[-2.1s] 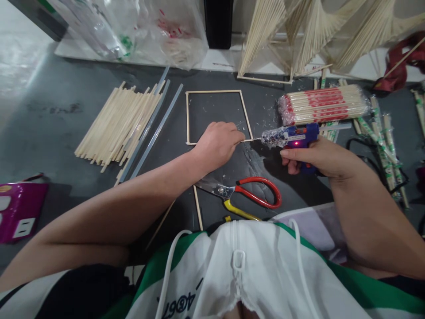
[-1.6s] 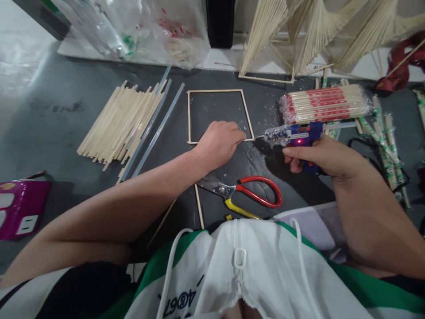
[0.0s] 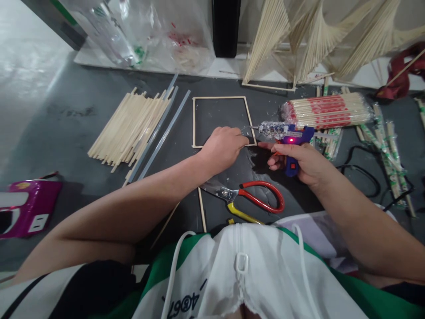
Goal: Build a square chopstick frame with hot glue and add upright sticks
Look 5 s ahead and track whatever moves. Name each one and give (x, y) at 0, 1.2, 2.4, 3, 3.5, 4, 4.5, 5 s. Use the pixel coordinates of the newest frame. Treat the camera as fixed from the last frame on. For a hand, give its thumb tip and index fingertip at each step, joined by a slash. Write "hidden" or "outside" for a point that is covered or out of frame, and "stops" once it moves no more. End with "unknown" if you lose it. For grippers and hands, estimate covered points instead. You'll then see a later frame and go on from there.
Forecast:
blue hot glue gun: (291, 135) (299, 136) (208, 79) (209, 81) (225, 76) (282, 110) (274, 120) (272, 123)
left hand: (242, 145)/(245, 148) (190, 102)/(195, 102) (189, 104)/(196, 104) (196, 109)/(194, 108) (195, 112)/(193, 106) (193, 100)/(198, 95) (192, 102)/(201, 102) (191, 102)/(201, 103)
right hand: (270, 149)/(265, 147) (278, 147)/(279, 152) (206, 104)/(206, 89) (205, 105)/(205, 92) (212, 101)/(216, 92) (258, 129)/(263, 123) (258, 140)/(260, 134) (259, 142)/(259, 137)

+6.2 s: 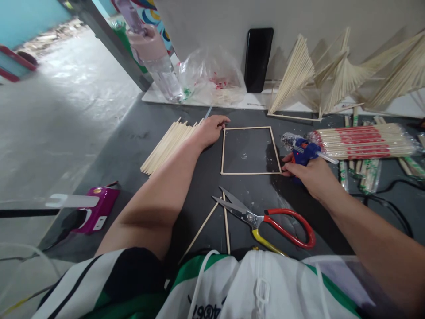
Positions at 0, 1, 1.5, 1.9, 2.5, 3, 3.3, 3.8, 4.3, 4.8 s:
blue hot glue gun: (302, 149) (303, 149) (303, 149) (314, 142) (265, 130) (244, 123) stops
left hand: (219, 129)/(230, 123) (220, 127)/(231, 123) (221, 126)/(231, 123) (222, 126)/(231, 123) (215, 125)/(227, 116) stops
right hand: (284, 165)/(286, 160) (283, 165)/(286, 159) (282, 166)/(286, 160) (290, 159)/(293, 154) (254, 150)/(258, 146) (235, 138)/(241, 137) (236, 138)/(240, 138) (238, 137)/(242, 138) (237, 139)/(241, 138) (236, 135)/(240, 136)

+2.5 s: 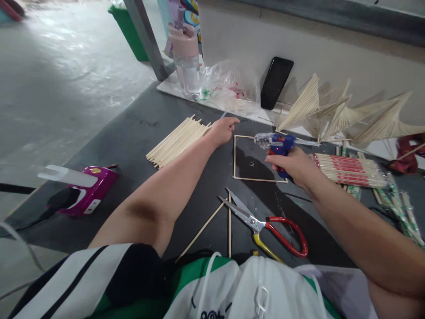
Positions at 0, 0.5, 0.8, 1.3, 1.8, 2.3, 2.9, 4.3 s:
blue hot glue gun: (278, 144) (258, 134) (257, 135) (257, 135) (256, 135) (257, 132) (258, 136) (319, 175)
right hand: (265, 160)/(268, 157) (246, 145)/(251, 146) (246, 146)/(250, 146) (248, 145)/(252, 147) (247, 146)/(250, 147) (247, 143)/(251, 145) (249, 147)/(252, 149) (296, 180)/(298, 180)

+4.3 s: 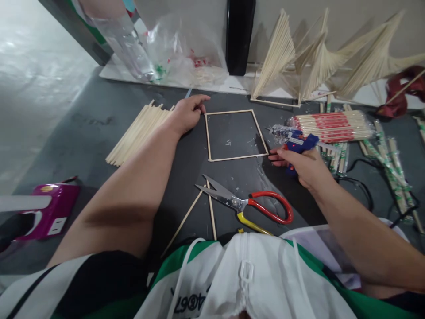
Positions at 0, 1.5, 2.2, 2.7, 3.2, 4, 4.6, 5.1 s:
blue hot glue gun: (296, 141) (300, 128) (269, 100) (266, 101) (264, 101) (260, 100) stops
left hand: (196, 113)/(209, 100) (198, 111)/(207, 101) (190, 142)/(194, 130) (180, 140)/(181, 133) (202, 149)/(203, 145) (219, 160)/(221, 163) (233, 160)/(232, 161) (260, 156)/(258, 157)
right hand: (274, 151)/(277, 151) (276, 138)/(281, 140) (259, 110)/(261, 112) unknown

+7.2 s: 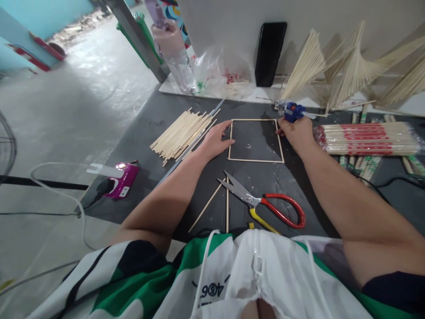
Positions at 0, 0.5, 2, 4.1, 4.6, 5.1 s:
left hand: (231, 141)/(233, 122) (232, 136)/(233, 110) (234, 137)/(233, 109) (225, 154)/(226, 154) (223, 129)/(227, 121) (228, 127)/(231, 121)

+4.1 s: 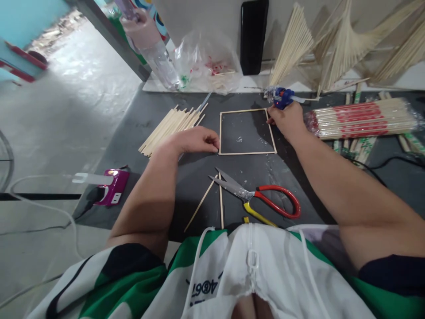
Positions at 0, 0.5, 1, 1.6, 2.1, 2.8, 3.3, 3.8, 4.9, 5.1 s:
blue hot glue gun: (282, 97) (282, 98) (280, 97) (283, 97) (305, 80) (312, 142) (308, 144) (302, 147) stops
left hand: (216, 150)/(217, 150) (212, 124)/(215, 116) (217, 122)/(220, 116) (217, 123)/(219, 114) (215, 122)/(218, 112) (218, 137)/(225, 120) (220, 152)/(230, 127) (220, 152)/(230, 127) (218, 126)/(218, 100) (219, 126)/(219, 101)
right hand: (268, 109)/(267, 108) (267, 108)/(268, 107) (266, 108)/(269, 110) (265, 106)/(270, 107) (279, 99)/(284, 99) (286, 152)/(289, 150) (284, 153)/(285, 151) stops

